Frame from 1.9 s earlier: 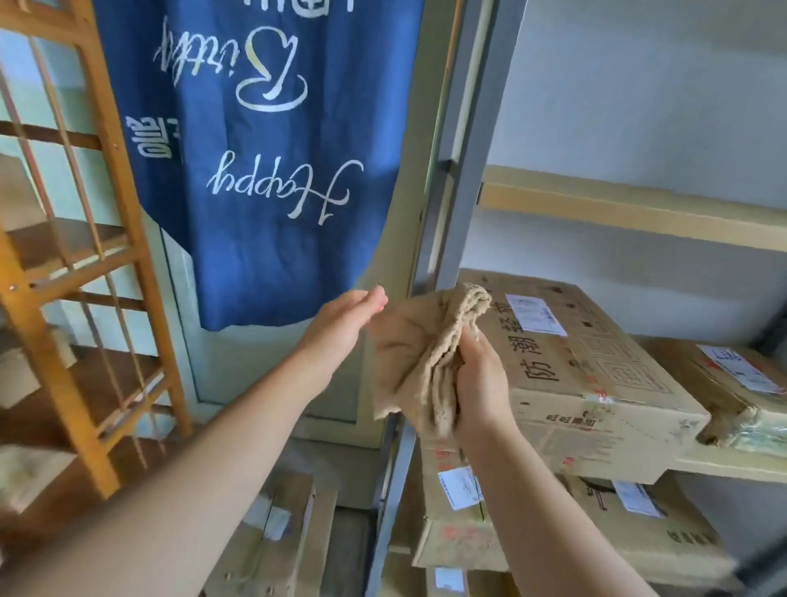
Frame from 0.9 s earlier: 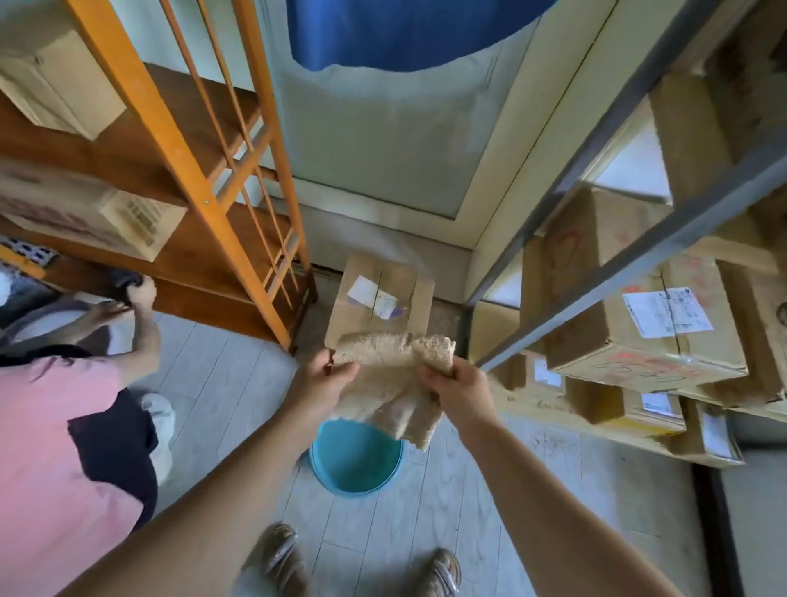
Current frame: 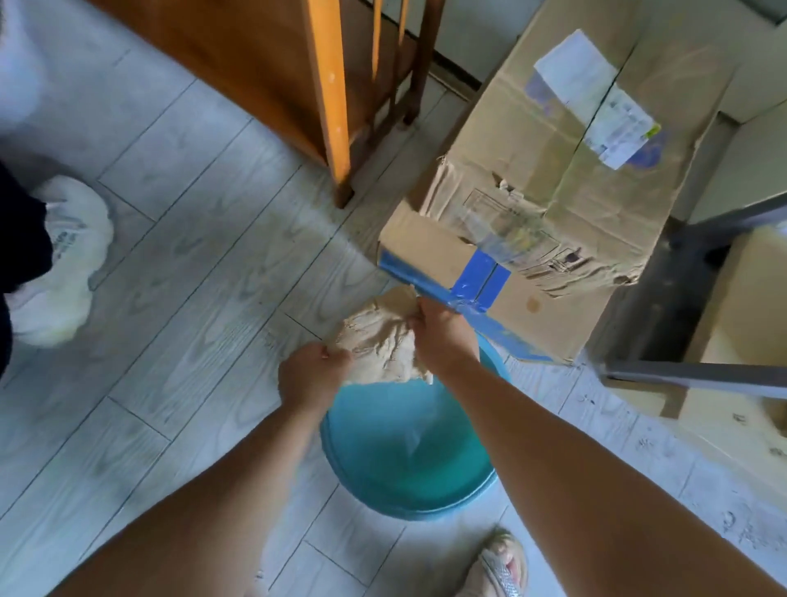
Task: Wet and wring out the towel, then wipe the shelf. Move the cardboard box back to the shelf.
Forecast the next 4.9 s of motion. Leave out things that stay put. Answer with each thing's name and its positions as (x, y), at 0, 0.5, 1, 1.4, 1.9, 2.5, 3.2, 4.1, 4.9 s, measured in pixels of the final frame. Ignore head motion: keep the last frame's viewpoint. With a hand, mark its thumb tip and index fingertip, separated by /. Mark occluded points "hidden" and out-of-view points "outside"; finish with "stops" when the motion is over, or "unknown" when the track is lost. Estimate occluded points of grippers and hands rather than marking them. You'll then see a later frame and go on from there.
worn cardboard box with clear tape: (578, 142) (578, 142) (578, 142) (578, 142) (569, 143) outside hidden hidden hidden
left hand: (346, 350)/(338, 370) (369, 301)/(352, 298) (449, 156)/(458, 178) (524, 111)/(497, 92) (506, 153)/(463, 149) outside unknown
right hand: (417, 315)/(416, 314) (416, 316)/(417, 308) (526, 251)/(511, 246) (667, 214)/(678, 193) (608, 206)/(594, 229) outside unknown

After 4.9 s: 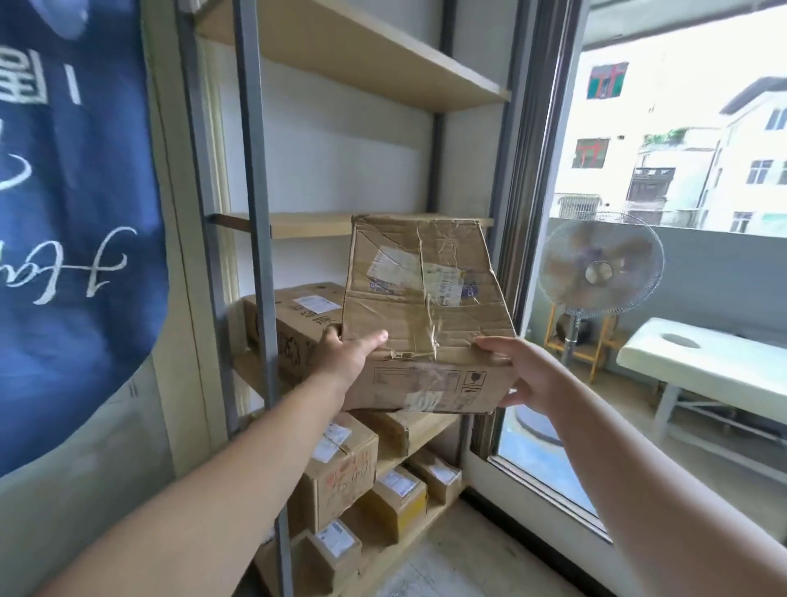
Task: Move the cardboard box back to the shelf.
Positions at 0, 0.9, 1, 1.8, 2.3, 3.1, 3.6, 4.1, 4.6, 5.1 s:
worn cardboard box with clear tape: (424, 314) (385, 172) (379, 168) (336, 181) (325, 189) (323, 187) (323, 182) (323, 182) (323, 182) hidden
left hand: (384, 325)/(335, 320) (356, 158)/(333, 171) (346, 149)/(329, 165) (310, 126)/(296, 151) (298, 125)/(272, 152) (301, 131)/(278, 155) (327, 167)/(289, 164) (270, 253)/(251, 249) (162, 356)/(137, 356) (99, 470)/(80, 475)
right hand: (472, 342)/(474, 342) (425, 175)/(422, 187) (418, 166)/(414, 179) (366, 150)/(367, 169) (355, 154)/(354, 166) (365, 147)/(364, 155) (376, 174)/(378, 168) (320, 239)/(320, 232) (235, 340)/(231, 334) (169, 436)/(169, 430)

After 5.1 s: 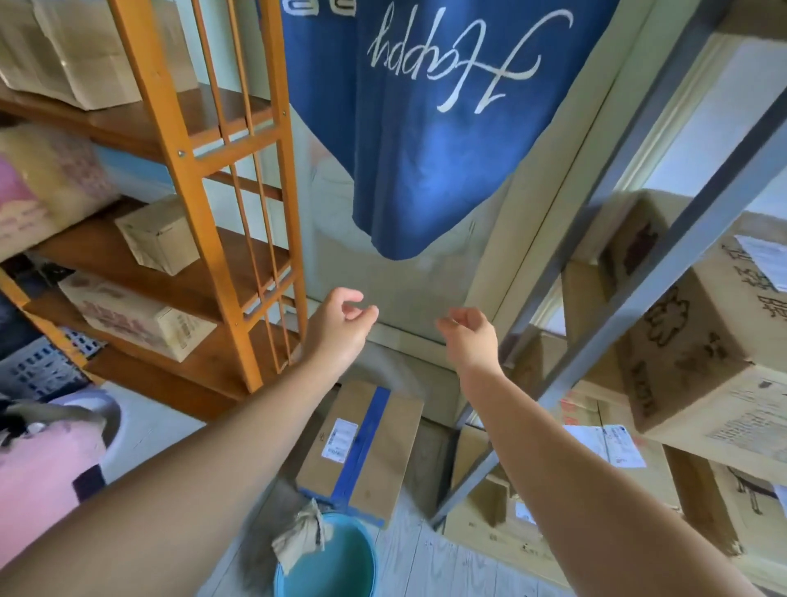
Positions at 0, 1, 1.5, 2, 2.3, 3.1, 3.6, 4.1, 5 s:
cardboard box with blue tape: (362, 449) (362, 449) (362, 449) (365, 440) (363, 440) (376, 380) (339, 418) (322, 542) outside
left hand: (374, 304)/(363, 295) (327, 436)/(319, 433) (324, 449)/(306, 447) (335, 450)/(327, 450) (332, 452)/(321, 445) (330, 395)/(315, 380) (275, 426)/(276, 403) (245, 526)/(264, 468) outside
right hand: (442, 316)/(448, 308) (387, 465)/(395, 466) (389, 477)/(412, 487) (387, 477)/(392, 479) (387, 478)/(396, 475) (408, 431)/(422, 422) (375, 484)/(397, 469) outside unknown

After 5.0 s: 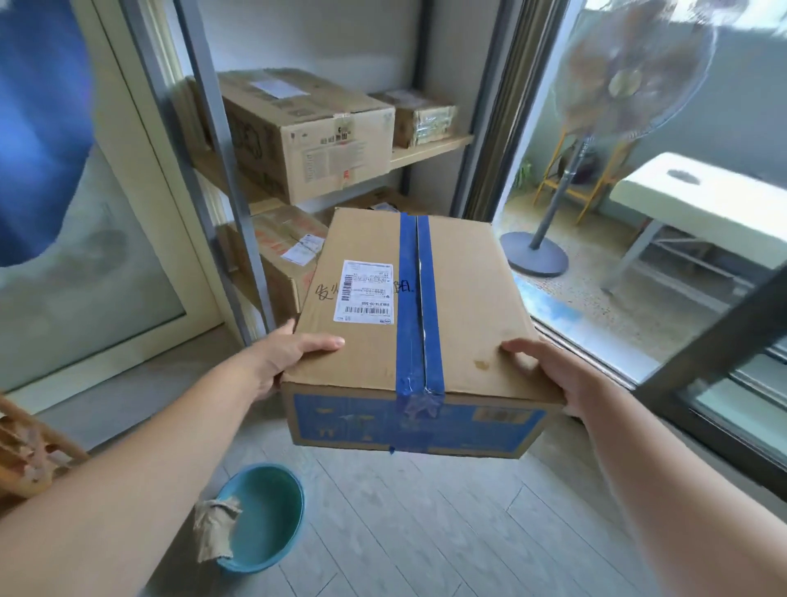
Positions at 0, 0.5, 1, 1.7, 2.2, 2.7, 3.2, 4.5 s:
cardboard box with blue tape: (416, 326) (468, 171) (502, 66) outside outside outside outside outside
left hand: (349, 340)/(312, 317) (398, 171)/(382, 171) (443, 31)/(426, 54) outside outside outside outside outside
right hand: (497, 343)/(501, 339) (567, 189)/(563, 196) (598, 72)/(589, 95) outside outside outside outside outside

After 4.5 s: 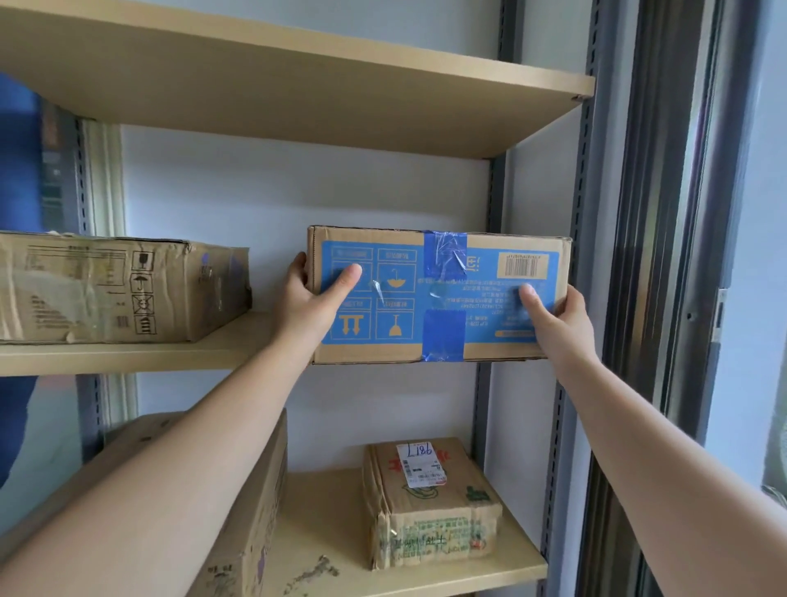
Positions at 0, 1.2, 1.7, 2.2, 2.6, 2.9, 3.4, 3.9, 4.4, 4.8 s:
cardboard box with blue tape: (439, 295) (378, 300) stops
large cardboard box with black Chinese characters: (228, 505) (228, 505) (200, 517) (211, 526) (204, 557) (195, 584) (205, 591) outside outside outside
left hand: (354, 265)/(331, 257) (45, 530)/(45, 498) (5, 528)/(23, 555) (23, 556)/(36, 570) outside outside outside outside outside unknown
right hand: (524, 283)/(546, 285) (216, 499)/(269, 492) (233, 517)/(249, 536) (230, 536)/(233, 558) (222, 587)/outside outside outside outside outside outside

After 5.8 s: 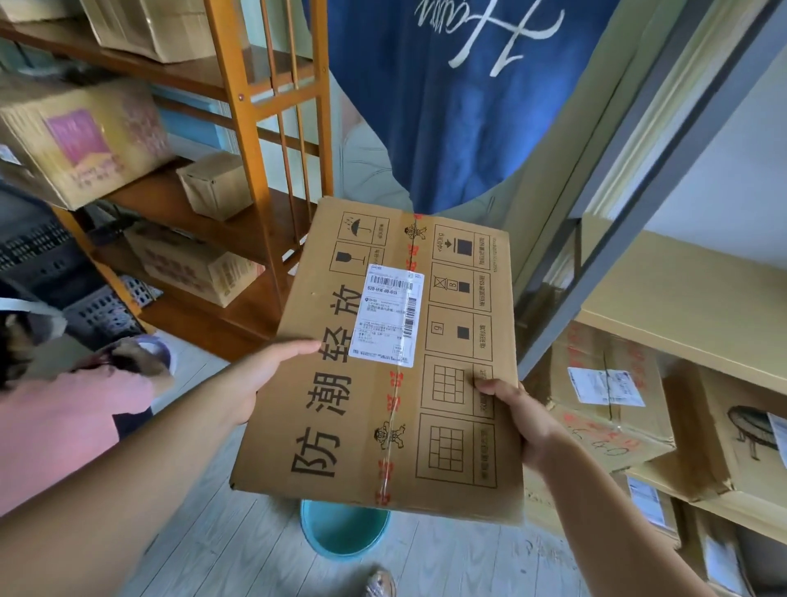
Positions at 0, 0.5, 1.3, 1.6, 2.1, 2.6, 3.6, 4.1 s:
large cardboard box with black Chinese characters: (391, 357) (391, 311) (392, 313) (387, 340) (382, 381) (378, 395) (377, 387) (377, 387)
left hand: (327, 339)/(318, 355) (348, 288)/(332, 306) (358, 292)/(345, 310) (363, 325)/(349, 334) (365, 373)/(358, 379) (362, 386)/(348, 389) (387, 288)/(373, 290) (394, 237)/(391, 222)
right hand: (474, 386)/(470, 375) (458, 338)/(457, 337) (431, 337)/(437, 342) (419, 360)/(425, 363) (410, 398)/(415, 398) (406, 414)/(410, 410) (424, 311)/(430, 315) (442, 272)/(470, 277)

